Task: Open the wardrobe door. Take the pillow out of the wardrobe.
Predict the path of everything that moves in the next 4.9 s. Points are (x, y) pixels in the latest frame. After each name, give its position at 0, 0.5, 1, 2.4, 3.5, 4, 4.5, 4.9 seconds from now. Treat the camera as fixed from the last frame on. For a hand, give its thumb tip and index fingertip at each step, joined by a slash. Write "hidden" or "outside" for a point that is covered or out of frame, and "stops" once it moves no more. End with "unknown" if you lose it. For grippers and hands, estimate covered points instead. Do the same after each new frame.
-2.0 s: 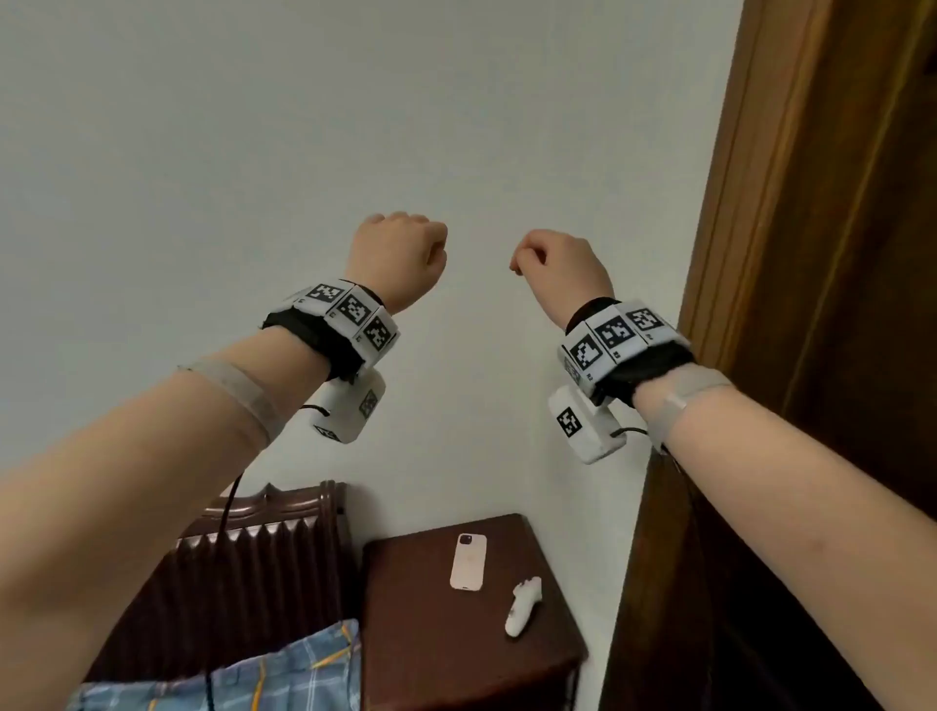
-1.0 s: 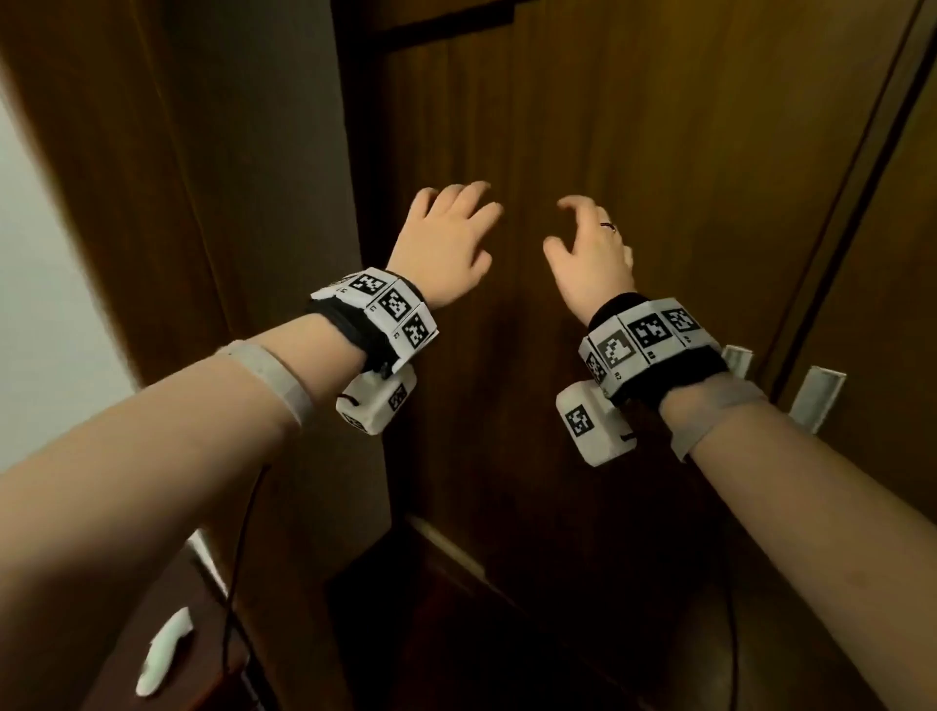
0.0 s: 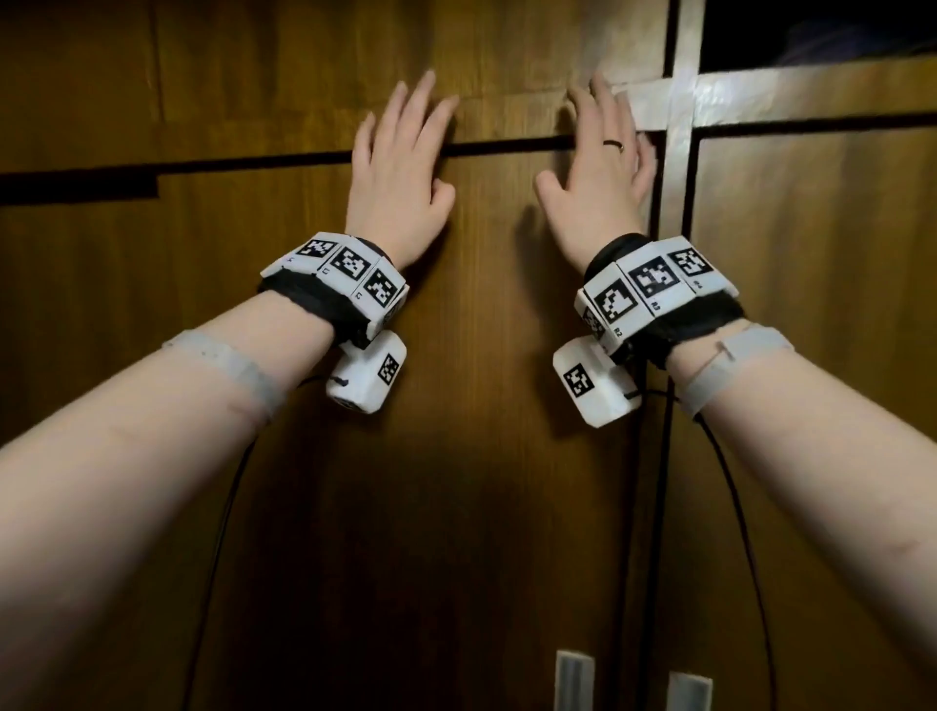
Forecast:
wooden sliding wardrobe door: (414, 53) outside outside outside outside stops
yellow floral pillow: hidden hidden (571, 27) (461, 59) (426, 32) (390, 139) (387, 255) (215, 422)
left hand: (436, 173)/(448, 95) (473, 134)/(468, 76) (401, 104)/(391, 66) (234, 112)/(209, 82) (291, 151)/(289, 109) (299, 333)/(331, 298) (171, 612)/(186, 456) (23, 286)/outside
right hand: (554, 169)/(580, 81) (550, 128)/(605, 47) (478, 121)/(485, 62) (448, 57)/(448, 17) (363, 71)/(411, 112) (470, 8)/outside (489, 268)/(507, 279) (471, 388)/(466, 364)

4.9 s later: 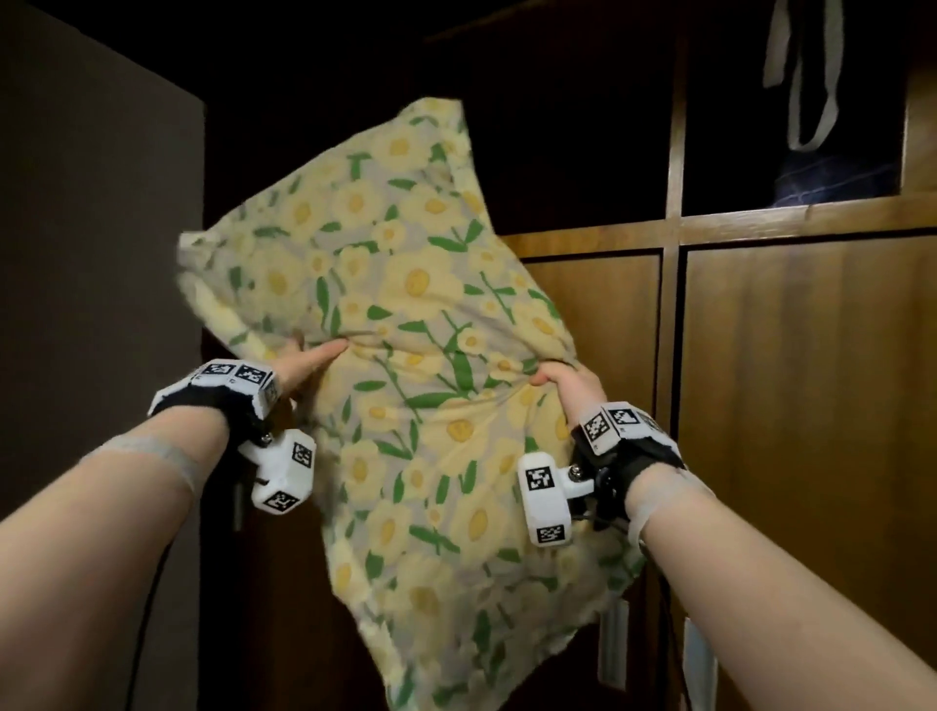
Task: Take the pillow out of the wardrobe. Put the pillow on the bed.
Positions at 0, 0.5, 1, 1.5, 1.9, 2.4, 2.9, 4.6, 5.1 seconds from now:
wooden sliding wardrobe door: (381, 158) (381, 158) (381, 158) (370, 166) (371, 175) (399, 173) (459, 136) (451, 257) hidden
yellow floral pillow: (427, 388) (371, 478) (227, 440) (238, 408) (240, 404) (253, 426) (345, 436) (239, 683) outside
left hand: (363, 336)/(319, 337) (273, 392)/(237, 415) (262, 318)/(247, 286) (261, 299)/(253, 262) (263, 299)/(256, 261) (279, 302)/(275, 269) (371, 276)/(374, 248) (287, 480)/(284, 421) outside
right hand: (531, 385)/(529, 373) (460, 407)/(452, 395) (393, 309)/(397, 285) (371, 270)/(380, 234) (365, 255)/(378, 228) (415, 249)/(443, 228) (486, 250)/(501, 221) (370, 478)/(386, 518) outside

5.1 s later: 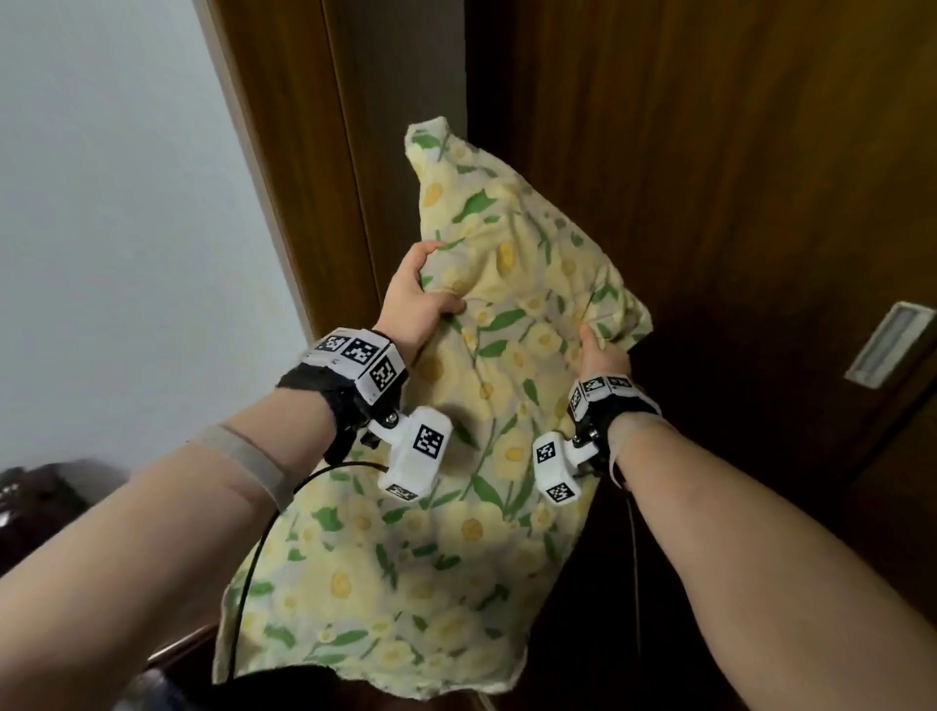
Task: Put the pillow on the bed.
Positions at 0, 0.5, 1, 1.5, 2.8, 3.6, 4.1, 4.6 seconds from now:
yellow floral pillow: (454, 432) (411, 606) outside outside outside outside outside outside
left hand: (463, 306)/(456, 248) (358, 543)/(335, 484) outside outside outside outside outside outside
right hand: (584, 325)/(579, 356) (512, 472)/(513, 489) (337, 591)/(352, 598) outside outside outside outside outside

